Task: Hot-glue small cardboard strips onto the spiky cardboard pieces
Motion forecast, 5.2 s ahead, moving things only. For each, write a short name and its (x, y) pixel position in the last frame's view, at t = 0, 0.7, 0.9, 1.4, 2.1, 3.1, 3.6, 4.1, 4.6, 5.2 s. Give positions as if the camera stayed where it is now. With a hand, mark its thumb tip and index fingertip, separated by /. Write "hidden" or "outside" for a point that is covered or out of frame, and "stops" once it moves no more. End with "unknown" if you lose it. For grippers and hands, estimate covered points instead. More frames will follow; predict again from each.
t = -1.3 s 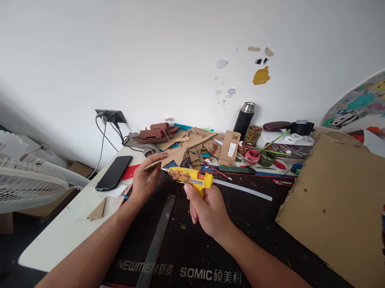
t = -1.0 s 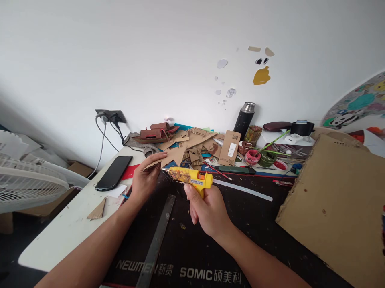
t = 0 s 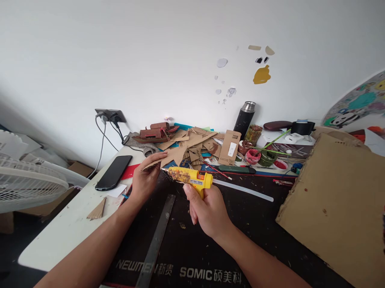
yellow hot glue gun: (194, 179) (193, 179) (193, 180) (190, 183) (192, 182) (191, 176) (204, 179) (214, 172) (226, 169) (232, 166)
spiky cardboard piece: (165, 157) (165, 156) (165, 156) (165, 156) (167, 156) (147, 148) (180, 174) (187, 171) (201, 163) (205, 160)
left hand: (164, 161)/(167, 157) (165, 161)/(166, 157) (164, 161)/(166, 157) (165, 161)/(166, 156) (165, 160)/(165, 155) (142, 152)/(139, 148) (164, 179)/(170, 175) (172, 178)/(165, 158) (170, 163)/(171, 168) (179, 177)/(175, 187)
right hand: (184, 183)/(191, 207) (183, 184)/(191, 209) (183, 184)/(190, 208) (179, 187)/(181, 206) (181, 187)/(185, 207) (188, 173)/(180, 188) (205, 164)/(195, 186) (205, 162)/(209, 187) (218, 155)/(221, 178) (220, 153)/(223, 177)

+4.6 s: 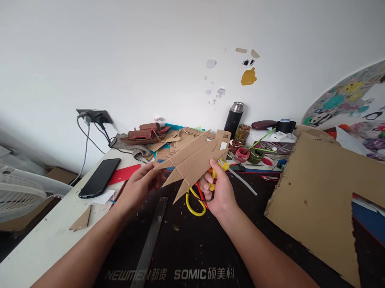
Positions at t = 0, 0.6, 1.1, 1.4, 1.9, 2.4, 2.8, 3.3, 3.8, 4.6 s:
spiky cardboard piece: (192, 163) (197, 160) (196, 160) (196, 160) (197, 159) (197, 159) (197, 159) (200, 158) (198, 160) (197, 160)
left hand: (161, 165)/(163, 170) (171, 178)/(167, 189) (173, 181)/(166, 190) (173, 182)/(166, 191) (173, 182)/(165, 192) (173, 180)/(165, 191) (173, 181)/(165, 190) (172, 177)/(164, 189) (178, 183)/(170, 195) (176, 183)/(171, 194)

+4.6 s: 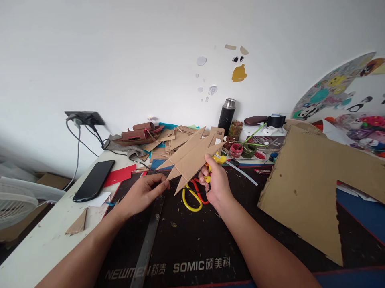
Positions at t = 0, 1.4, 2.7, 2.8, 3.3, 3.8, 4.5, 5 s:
yellow hot glue gun: (215, 163) (205, 167) (189, 164) (181, 172) (174, 183) (160, 201) stops
spiky cardboard piece: (191, 158) (182, 161) (153, 142) (152, 141) (156, 143) (161, 146) (176, 159) (195, 159)
left hand: (172, 181)/(167, 193) (160, 172)/(164, 164) (136, 160)/(142, 162) (133, 159)/(139, 161) (137, 161)/(143, 163) (141, 162)/(145, 163) (149, 169)/(156, 163) (155, 163)/(158, 167)
right hand: (204, 151)/(209, 168) (196, 152)/(201, 170) (182, 166)/(186, 177) (174, 179)/(181, 185) (176, 188)/(176, 186) (163, 207)/(166, 194) (194, 157)/(184, 177) (193, 156)/(193, 172)

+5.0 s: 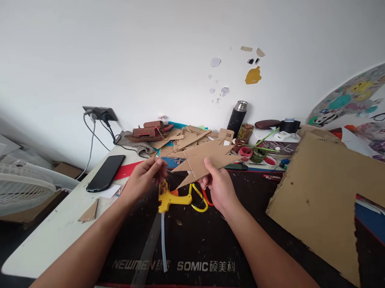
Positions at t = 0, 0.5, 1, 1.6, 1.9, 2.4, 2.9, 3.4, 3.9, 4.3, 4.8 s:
left hand: (165, 160)/(167, 165) (169, 167)/(169, 181) (172, 170)/(169, 182) (170, 166)/(167, 184) (173, 171)/(168, 185) (173, 171)/(167, 184) (173, 171)/(166, 184) (173, 172)/(166, 185) (172, 172)/(166, 185) (171, 171)/(165, 184) (168, 168)/(163, 180)

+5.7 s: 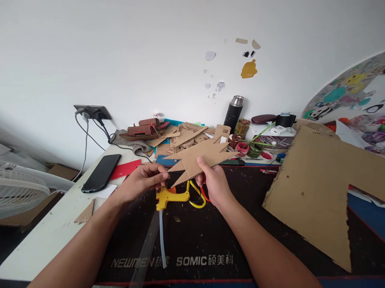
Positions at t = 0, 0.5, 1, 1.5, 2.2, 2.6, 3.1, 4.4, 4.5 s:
spiky cardboard piece: (200, 158) (200, 157) (203, 156) (200, 158) (189, 166) (188, 166) (184, 165) (187, 158) (187, 158)
left hand: (171, 175)/(165, 181) (167, 175)/(162, 180) (145, 150)/(134, 166) (161, 164)/(159, 142) (171, 176)/(180, 169) (172, 176)/(180, 169) (166, 171)/(173, 168) (170, 171)/(170, 166) (171, 171)/(171, 167)
right hand: (196, 155)/(195, 169) (197, 155)/(196, 168) (199, 154)/(199, 169) (197, 155)/(200, 172) (194, 156)/(196, 182) (193, 157)/(196, 183) (194, 157)/(194, 178) (194, 157)/(199, 178) (194, 157)/(199, 178)

